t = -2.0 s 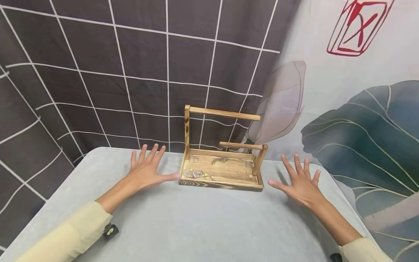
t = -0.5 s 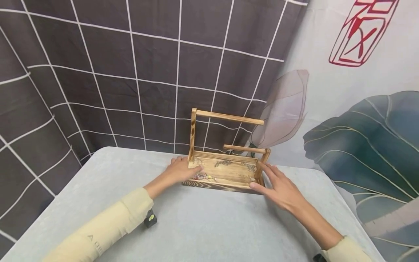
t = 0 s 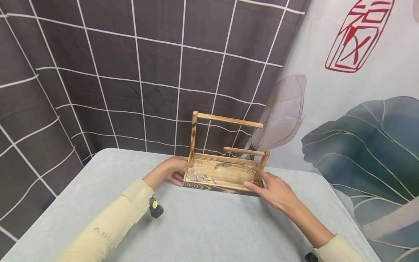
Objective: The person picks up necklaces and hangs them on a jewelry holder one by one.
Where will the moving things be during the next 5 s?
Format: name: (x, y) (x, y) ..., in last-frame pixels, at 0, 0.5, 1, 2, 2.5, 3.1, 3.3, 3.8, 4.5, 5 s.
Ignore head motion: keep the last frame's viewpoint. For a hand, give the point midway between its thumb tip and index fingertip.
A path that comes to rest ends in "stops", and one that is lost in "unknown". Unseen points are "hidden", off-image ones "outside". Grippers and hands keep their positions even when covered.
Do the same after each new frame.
right hand: (253, 174) (242, 176) (231, 169) (228, 169) (228, 168) (226, 170) (225, 172) (226, 174) (226, 163) (228, 165)

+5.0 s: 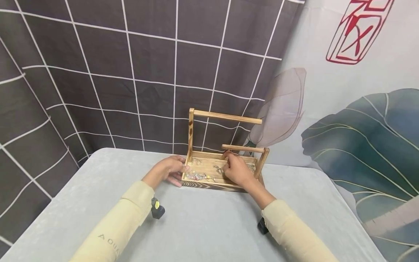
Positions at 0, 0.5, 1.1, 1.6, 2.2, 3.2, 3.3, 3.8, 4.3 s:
dark bronze chain necklace: (219, 170) (221, 170) (226, 173) (231, 171) (236, 167) (258, 133) (260, 132) (267, 122) (275, 114)
right hand: (227, 163) (229, 165) (228, 161) (235, 150) (242, 139) (267, 105) (270, 102) (283, 87) (291, 74)

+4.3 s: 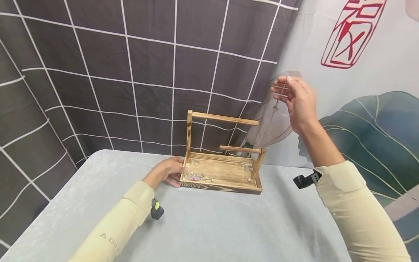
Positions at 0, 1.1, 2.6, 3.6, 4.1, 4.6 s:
dark bronze chain necklace: (272, 116) (252, 134) (226, 144) (204, 141) (196, 139) (197, 139)
right hand: (286, 78) (260, 110) (229, 124) (205, 126) (194, 128) (195, 133)

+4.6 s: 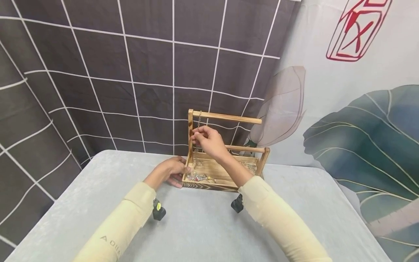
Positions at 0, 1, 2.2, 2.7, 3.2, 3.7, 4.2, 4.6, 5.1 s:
right hand: (196, 133) (206, 156) (210, 168) (224, 171) (224, 167) (227, 172) (227, 163) stops

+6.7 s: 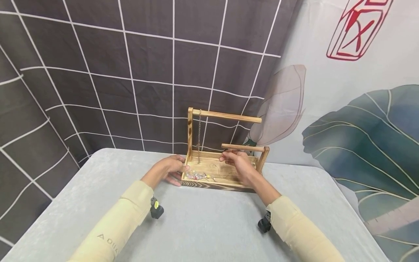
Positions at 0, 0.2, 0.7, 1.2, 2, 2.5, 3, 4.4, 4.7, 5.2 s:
thin silver chain necklace: (220, 165) (221, 166) (225, 167) (229, 162) (235, 142) (243, 129) (255, 120) (247, 138) (243, 139) (236, 138)
right hand: (225, 154) (227, 154) (229, 158) (232, 147) (243, 126) (250, 110) (261, 97) (252, 117) (247, 123) (239, 124)

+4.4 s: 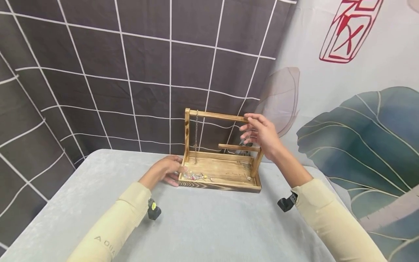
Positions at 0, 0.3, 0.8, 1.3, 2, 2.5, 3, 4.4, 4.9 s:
thin silver chain necklace: (244, 138) (239, 139) (233, 139) (225, 139) (214, 138) (207, 137) stops
right hand: (248, 117) (243, 124) (235, 124) (226, 125) (213, 129) (205, 129) (199, 132) (215, 153) (223, 164)

